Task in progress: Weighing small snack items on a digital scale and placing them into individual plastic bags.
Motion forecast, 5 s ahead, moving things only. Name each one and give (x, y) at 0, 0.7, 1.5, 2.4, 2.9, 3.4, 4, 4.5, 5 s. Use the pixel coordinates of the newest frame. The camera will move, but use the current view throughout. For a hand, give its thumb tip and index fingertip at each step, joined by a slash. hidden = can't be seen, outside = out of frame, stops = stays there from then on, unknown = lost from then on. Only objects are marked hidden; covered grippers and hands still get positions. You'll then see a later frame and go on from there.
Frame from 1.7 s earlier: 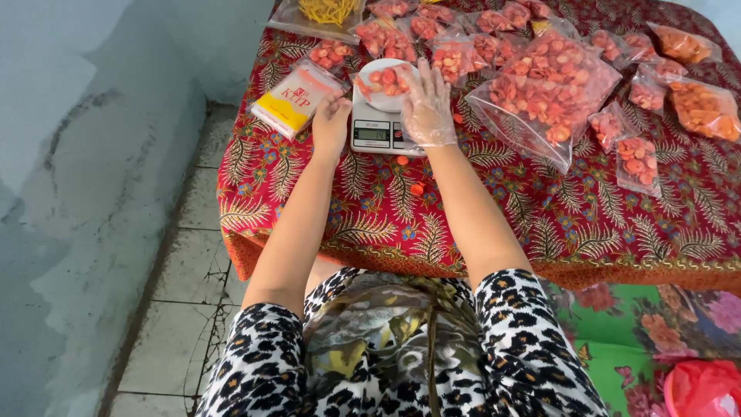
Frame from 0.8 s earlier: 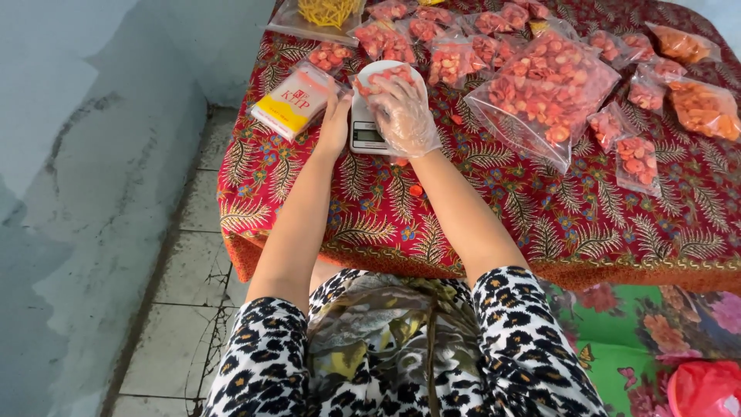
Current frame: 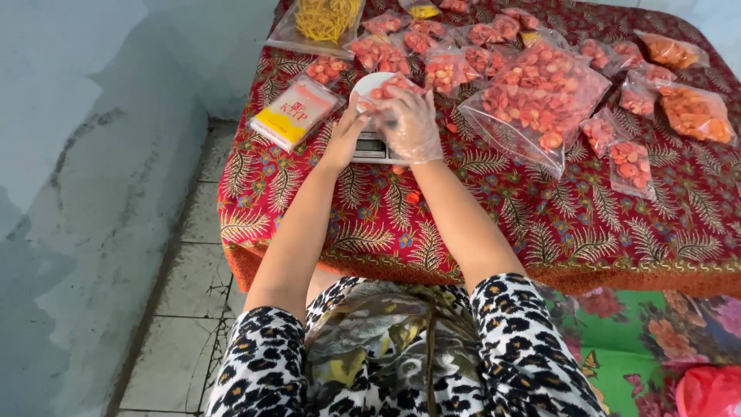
left hand: (365, 114)/(354, 90) (366, 116)/(354, 89) (343, 112)/(352, 109) (346, 116)/(352, 111) (347, 116)/(352, 110) stops
right hand: (373, 121)/(380, 105) (381, 124)/(382, 116) (408, 99)/(409, 98) (406, 100)/(408, 95) (417, 99)/(415, 83) (400, 104)/(398, 87) (397, 94)/(391, 88) (441, 130)/(441, 135) (492, 144)/(503, 130)

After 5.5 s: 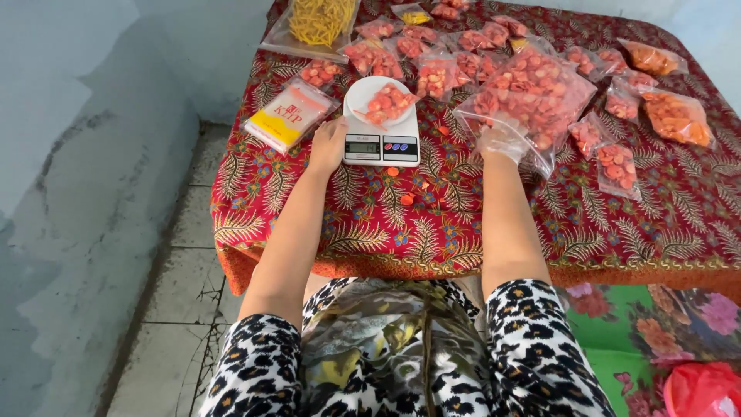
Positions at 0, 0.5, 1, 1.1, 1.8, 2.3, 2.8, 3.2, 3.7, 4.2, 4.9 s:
pinch of red snack pieces: hidden hidden hidden hidden hidden hidden (493, 123) (494, 124) (435, 137) (381, 125) hidden
left hand: (345, 122)/(343, 119) (346, 123)/(344, 119) (344, 125)/(342, 120) (346, 123)/(343, 118) (347, 130)/(354, 121) (346, 128)/(350, 126) (365, 148)/(371, 125) (361, 141)/(366, 118) (357, 138)/(366, 119) (353, 134)/(361, 117) (354, 133)/(365, 124)
right hand: (483, 124)/(496, 122) (483, 127)/(489, 129) (487, 107)/(490, 125) (485, 120)/(494, 119) (500, 108)/(502, 108) (482, 119)/(493, 130) (493, 121)/(493, 127) (497, 135)/(484, 111) (428, 137)/(423, 128) (373, 130)/(369, 122) (373, 121)/(376, 119)

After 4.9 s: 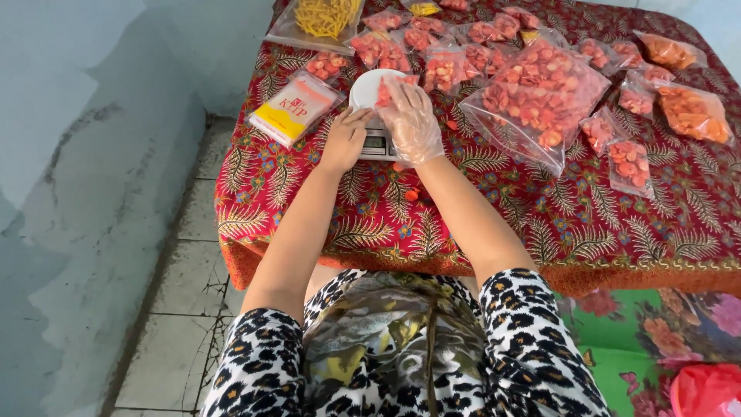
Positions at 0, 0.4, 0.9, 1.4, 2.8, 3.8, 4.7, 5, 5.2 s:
small clear zip bag of red snacks: (394, 91) (391, 95) (393, 95) (394, 95) (383, 108) (386, 116) (381, 120) (374, 107) (375, 107)
left hand: (362, 126)/(373, 117) (344, 121)/(355, 110) (344, 121)/(356, 109) (344, 121)/(355, 110) (370, 124)/(368, 112) (374, 127)/(372, 114) (367, 126)/(368, 117) (355, 116)/(356, 116) (355, 117)/(356, 116)
right hand: (381, 114)/(384, 112) (408, 97)/(406, 92) (415, 98)/(416, 93) (404, 124)/(401, 93) (421, 94)/(423, 90) (418, 99)/(420, 94) (417, 103)/(419, 97) (411, 110)/(415, 106) (411, 110)/(416, 106)

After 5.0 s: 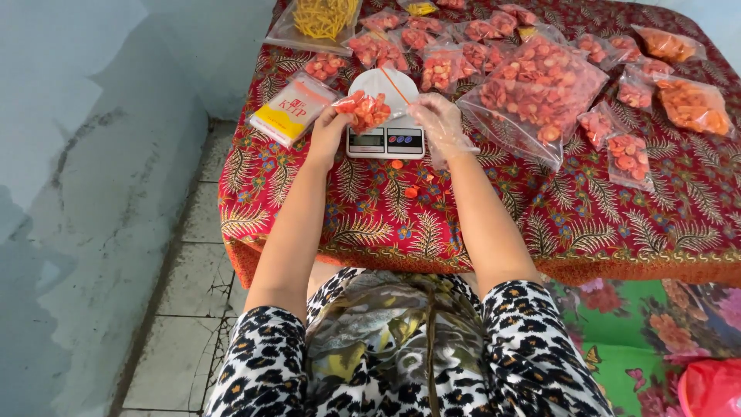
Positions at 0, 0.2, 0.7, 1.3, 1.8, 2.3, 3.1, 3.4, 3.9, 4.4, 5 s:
left hand: (353, 115)/(354, 114) (353, 116)/(354, 114) (355, 124)/(357, 125) (356, 123)/(357, 123) (346, 116)/(347, 121) (351, 118)/(352, 120) (350, 116)/(350, 118) (349, 116)/(350, 117) (349, 113)/(348, 112) (348, 111)/(348, 108) (370, 126)/(360, 109)
right hand: (408, 107)/(412, 103) (408, 108)/(413, 103) (402, 108)/(407, 106) (401, 103)/(403, 103) (396, 113)/(399, 108) (399, 109)/(403, 103) (400, 108)/(404, 102) (398, 111)/(403, 105) (394, 115)/(401, 109) (396, 114)/(402, 108) (377, 129)/(385, 121)

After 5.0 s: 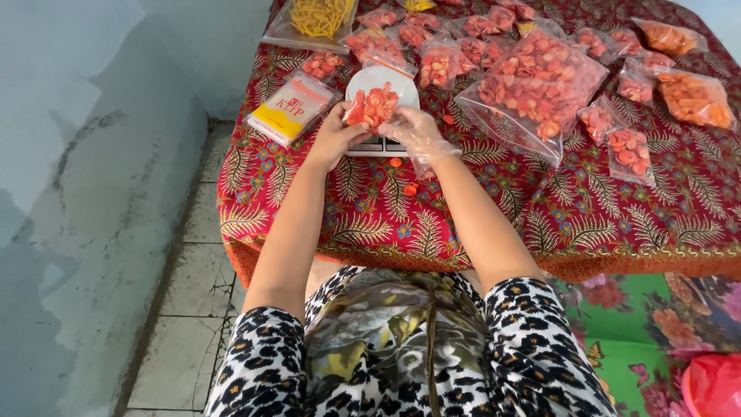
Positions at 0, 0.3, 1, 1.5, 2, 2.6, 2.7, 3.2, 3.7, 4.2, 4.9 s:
small clear zip bag of red snacks: (375, 100) (390, 92) (622, 116) (631, 153) stops
yellow and white KLIP pack of empty zip bags: (292, 108) (292, 108) (292, 108) (295, 107) (294, 107) (294, 104) (301, 105) (307, 101) (362, 102) (374, 108) (377, 117)
left hand: (368, 124)/(358, 107) (362, 117)/(358, 104) (312, 105)/(305, 95) (279, 103)/(259, 92) (321, 116)/(295, 97) (322, 121)/(286, 101) (330, 119)/(285, 101) (328, 119)/(281, 88) (388, 122)/(344, 74) (373, 133)/(369, 83) (388, 131)/(381, 92)
right hand: (375, 127)/(383, 118) (391, 108)/(396, 101) (652, 124)/(650, 121) (633, 123)/(629, 163) (478, 83)/(553, 56) (419, 104)/(477, 59) (442, 97)/(468, 59) (458, 89)/(437, 87) (424, 106)/(426, 99) (412, 120)/(414, 120) (417, 113)/(422, 112)

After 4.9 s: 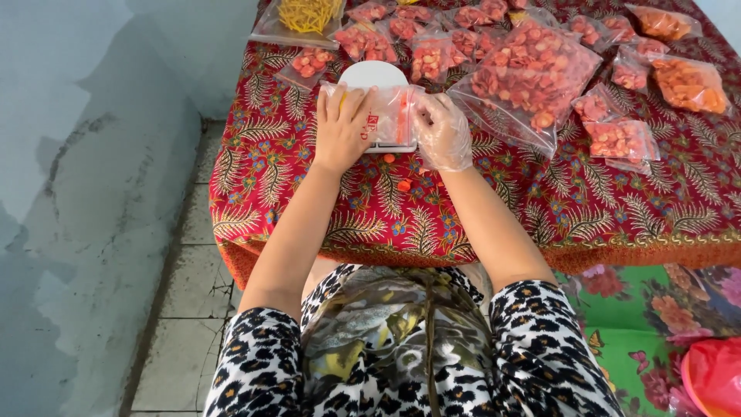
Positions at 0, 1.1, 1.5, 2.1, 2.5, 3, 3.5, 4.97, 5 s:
left hand: (382, 129)/(374, 90) (387, 130)/(375, 91) (379, 137)/(377, 93) (377, 144)/(378, 93) (381, 138)/(374, 89) (381, 131)/(374, 91) (383, 137)/(377, 93) (388, 135)/(377, 94) (389, 135)/(377, 94)

